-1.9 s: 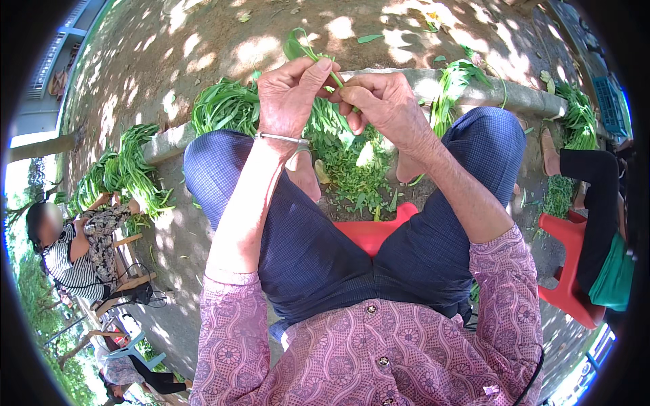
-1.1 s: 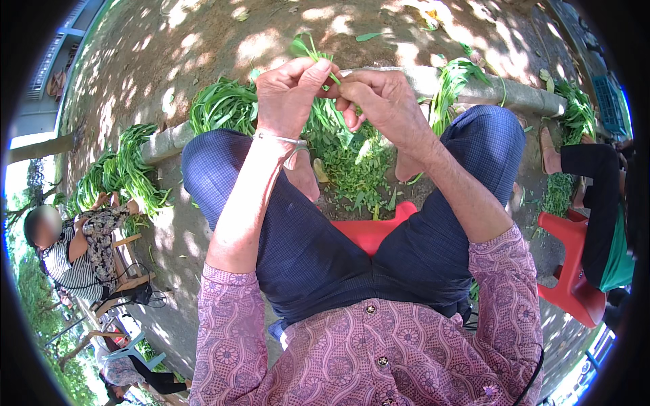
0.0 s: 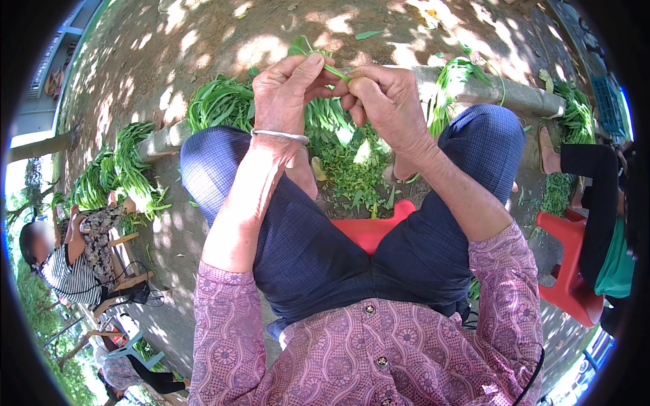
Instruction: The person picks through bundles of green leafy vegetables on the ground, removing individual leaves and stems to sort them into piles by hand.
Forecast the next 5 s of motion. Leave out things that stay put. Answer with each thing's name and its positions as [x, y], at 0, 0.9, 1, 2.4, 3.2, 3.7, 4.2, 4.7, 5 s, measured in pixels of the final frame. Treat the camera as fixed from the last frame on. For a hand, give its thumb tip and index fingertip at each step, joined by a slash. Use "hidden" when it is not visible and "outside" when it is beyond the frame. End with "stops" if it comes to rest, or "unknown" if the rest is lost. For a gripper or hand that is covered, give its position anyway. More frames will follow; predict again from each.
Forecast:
single leafy green stem: [321, 63] [324, 63] [324, 65] [335, 71] [339, 71] [327, 60] [336, 73] [337, 71] [321, 61]
left hand: [317, 56]/[329, 62] [325, 62]/[331, 63] [324, 62]/[331, 63] [331, 62]/[335, 67] [341, 68]/[343, 67] [325, 55]/[332, 60] [337, 69]/[337, 67] [333, 64]/[337, 67] [314, 58]/[322, 64]
right hand: [358, 85]/[341, 95] [347, 92]/[343, 106] [347, 93]/[354, 110] [353, 90]/[362, 103] [353, 89]/[357, 101] [361, 77]/[352, 91] [352, 85]/[347, 96] [356, 88]/[359, 99] [363, 75]/[351, 88]

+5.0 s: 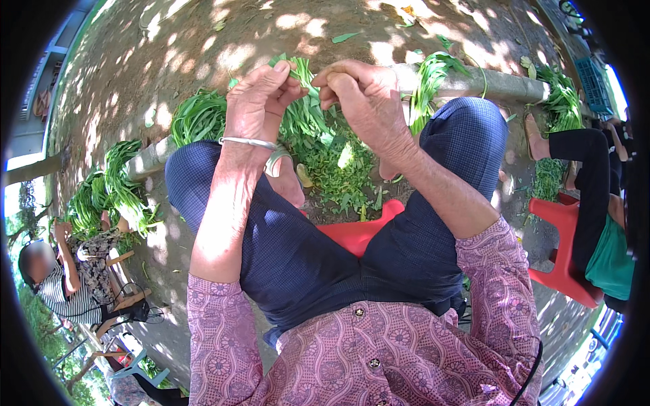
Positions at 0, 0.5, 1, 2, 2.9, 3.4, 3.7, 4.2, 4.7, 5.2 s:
single leafy green stem: [290, 70] [309, 79] [307, 82] [310, 79] [284, 76] [291, 79] [298, 79] hidden hidden hidden
left hand: [283, 68]/[292, 73] [305, 73]/[309, 79] [304, 76]/[309, 80] [310, 74]/[313, 76] [299, 71]/[304, 74] [306, 76]/[308, 77] [307, 79]/[310, 81] [321, 164]/[304, 155] [336, 142]/[324, 135] [312, 155]/[308, 138]
right hand: [333, 80]/[322, 94] [322, 87]/[322, 103] [325, 96]/[324, 102] [323, 89]/[324, 96] [328, 89]/[331, 94] [334, 83]/[323, 94] [332, 90]/[336, 103] [328, 115]/[336, 114] [366, 53]/[368, 53] [463, 169]/[461, 172]

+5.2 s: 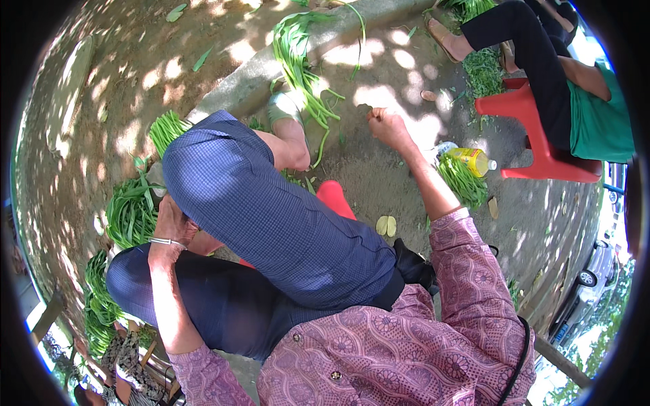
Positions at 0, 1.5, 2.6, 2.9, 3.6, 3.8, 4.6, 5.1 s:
bunch of long-stemmed leafy greens: [295, 61] [292, 57] [135, 97] [119, 147] [86, 166] [104, 155] [133, 119] [125, 119]
left hand: [200, 208]/[190, 195] [206, 222]/[202, 208] [132, 151]/[134, 136] [156, 153]/[158, 141] [165, 170]/[168, 155] [175, 170]/[177, 157] [187, 140]/[147, 121] [169, 143]/[157, 131]
right hand: [371, 118]/[371, 122] [296, 98]/[302, 95] [148, 79]/[152, 78] [139, 124]/[145, 120] [121, 150]/[136, 140] [126, 107]/[142, 94] [165, 86]/[161, 71] [149, 79]/[148, 79]

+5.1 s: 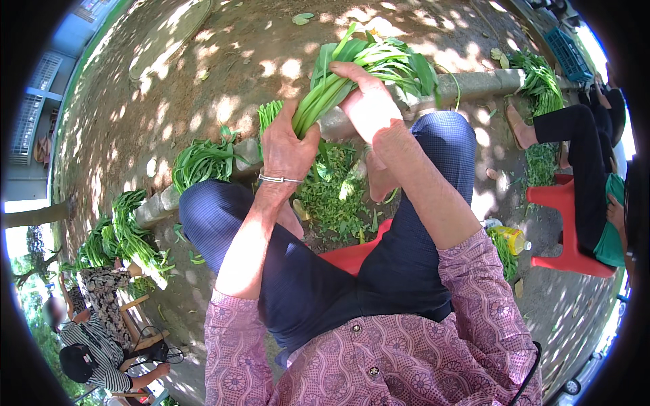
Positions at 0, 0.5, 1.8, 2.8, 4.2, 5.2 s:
bunch of long-stemmed leafy greens: [335, 84] [290, 101] [300, 96] [291, 113] [297, 68] [358, 37]
left hand: [315, 124]/[306, 109] [287, 106]/[300, 110] [299, 110]/[305, 107] [301, 105]/[297, 99] [293, 76]/[286, 74] [223, 189]/[228, 188]
right hand: [337, 68]/[328, 67] [322, 82]/[318, 84] [310, 108]/[311, 107] [328, 88]/[325, 88] [323, 104]/[322, 103] [376, 26]/[359, 30]

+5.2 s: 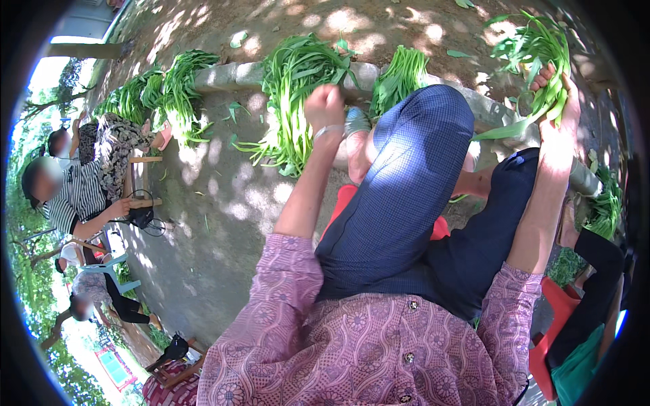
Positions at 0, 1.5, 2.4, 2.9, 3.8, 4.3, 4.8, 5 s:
bunch of long-stemmed leafy greens: [546, 71] [523, 66] [525, 72] [504, 46] [511, 63] hidden hidden hidden
single long green stalk: [258, 148] [251, 153] [249, 146] outside [557, 51] hidden hidden hidden
left hand: [336, 92]/[341, 94] [281, 147]/[280, 147] [271, 123]/[269, 123] outside [479, 39]/[478, 36] [472, 49]/[470, 48] [445, 42]/[445, 43] [443, 42]/[444, 44]
right hand: [564, 77]/[550, 67] [535, 60]/[518, 54] [540, 63]/[523, 56] [512, 47]/[494, 45] [523, 77]/[514, 68] unknown

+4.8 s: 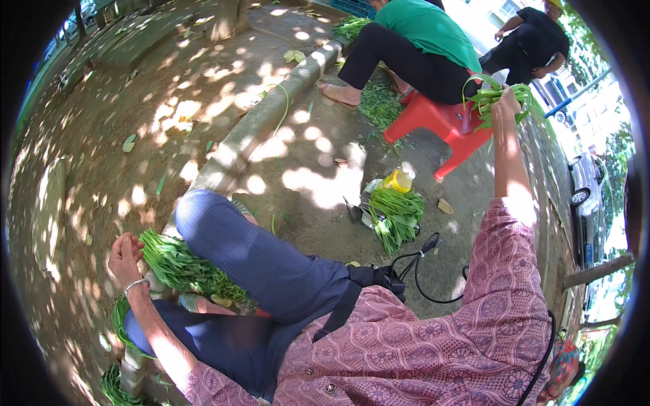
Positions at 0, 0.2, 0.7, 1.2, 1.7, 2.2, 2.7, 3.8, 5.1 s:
bunch of long-stemmed leafy greens: [501, 99] [515, 111] [509, 128] [505, 127] [499, 128] [492, 126] [483, 127] [461, 111] [306, 40]
right hand: [502, 83]/[500, 88] [509, 94]/[508, 100] [507, 113]/[507, 118] [503, 115]/[505, 120] [497, 114]/[498, 118] [491, 113]/[492, 118] [483, 113]/[483, 118] [459, 100]/[459, 105] [309, 17]/[309, 19]

